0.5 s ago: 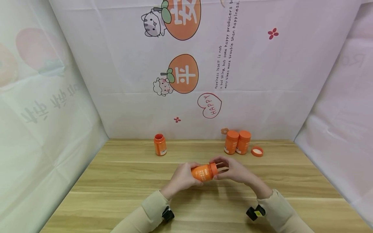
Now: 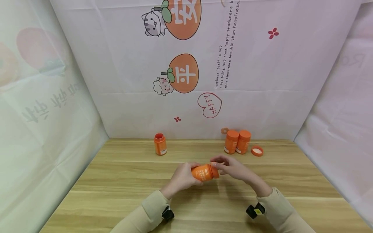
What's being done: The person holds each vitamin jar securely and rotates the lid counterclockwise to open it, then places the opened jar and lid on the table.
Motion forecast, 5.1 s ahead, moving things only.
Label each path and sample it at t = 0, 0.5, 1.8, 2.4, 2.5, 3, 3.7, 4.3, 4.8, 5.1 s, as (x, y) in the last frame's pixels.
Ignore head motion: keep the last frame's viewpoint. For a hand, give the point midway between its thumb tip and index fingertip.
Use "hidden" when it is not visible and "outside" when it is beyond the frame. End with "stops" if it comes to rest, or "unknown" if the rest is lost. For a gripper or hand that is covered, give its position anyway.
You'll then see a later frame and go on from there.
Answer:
orange vitamin jar with foil seal: (202, 173) (202, 173) (202, 173) (201, 173) (202, 173) (201, 171) (200, 168) (197, 166) (193, 165) (191, 165)
orange screw lid with white liner: (214, 170) (216, 173) (215, 170) (217, 169) (217, 168) (217, 167) (219, 166) (220, 165) (224, 165) (227, 165)
left hand: (207, 176) (207, 177) (207, 177) (207, 176) (207, 176) (206, 175) (204, 172) (201, 171) (199, 170) (196, 169)
right hand: (215, 163) (216, 167) (217, 170) (218, 168) (219, 168) (220, 166) (222, 164) (223, 163) (227, 163) (229, 163)

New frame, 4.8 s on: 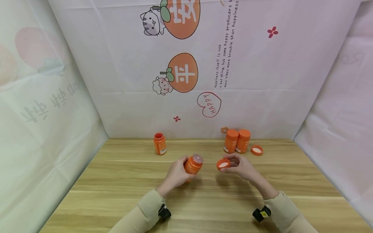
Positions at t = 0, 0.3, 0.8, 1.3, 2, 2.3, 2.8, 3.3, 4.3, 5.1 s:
orange vitamin jar with foil seal: (193, 165) (190, 165) (186, 164) (182, 164) (175, 161) (172, 160) (167, 159) (164, 157) (159, 155) (157, 154)
orange screw lid with white liner: (223, 164) (227, 164) (231, 164) (236, 164) (242, 164) (244, 164) (250, 162) (253, 161) (258, 160) (259, 159)
left hand: (198, 169) (196, 169) (192, 167) (188, 166) (181, 163) (178, 161) (173, 160) (170, 159) (165, 156) (162, 154)
right hand: (227, 163) (229, 162) (232, 163) (237, 163) (244, 164) (246, 163) (252, 162) (256, 160) (261, 160) (263, 159)

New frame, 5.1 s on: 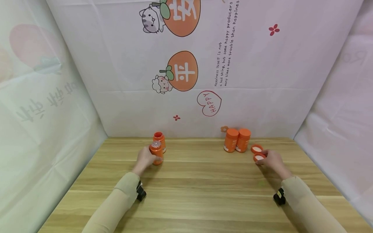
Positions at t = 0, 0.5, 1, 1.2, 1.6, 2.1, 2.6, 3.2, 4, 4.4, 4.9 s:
left hand: (162, 153) (160, 153) (160, 152) (160, 152) (160, 152) (158, 154) (157, 159) (162, 165) (175, 165) (181, 160) (189, 156)
right hand: (263, 158) (264, 159) (266, 159) (266, 159) (266, 159) (269, 160) (270, 163) (267, 166) (253, 165) (247, 164) (244, 163)

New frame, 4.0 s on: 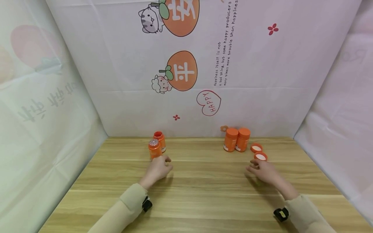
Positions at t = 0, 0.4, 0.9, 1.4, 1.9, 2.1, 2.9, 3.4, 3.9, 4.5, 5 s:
left hand: (175, 164) (181, 160) (189, 156) (196, 152) (202, 150) (204, 149) (214, 145) (222, 145) (227, 144) (230, 143) (234, 144)
right hand: (252, 165) (247, 163) (243, 162) (242, 161) stops

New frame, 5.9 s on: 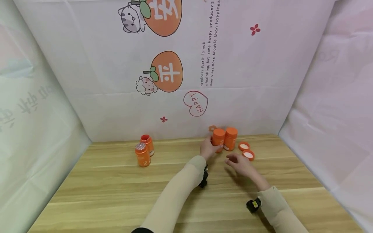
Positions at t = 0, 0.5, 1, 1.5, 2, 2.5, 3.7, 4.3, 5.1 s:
orange vitamin jar with lid: (217, 140) (215, 143) (213, 145) (209, 147) (204, 149) (200, 151) (197, 162) (195, 167) (195, 169)
left hand: (222, 143) (220, 145) (217, 149) (212, 151) (207, 153) (202, 155) (199, 167) (197, 171) (198, 173)
right hand: (229, 158) (229, 158) (228, 156) (226, 155) (222, 154) (217, 152) (207, 152) (201, 158) (201, 161)

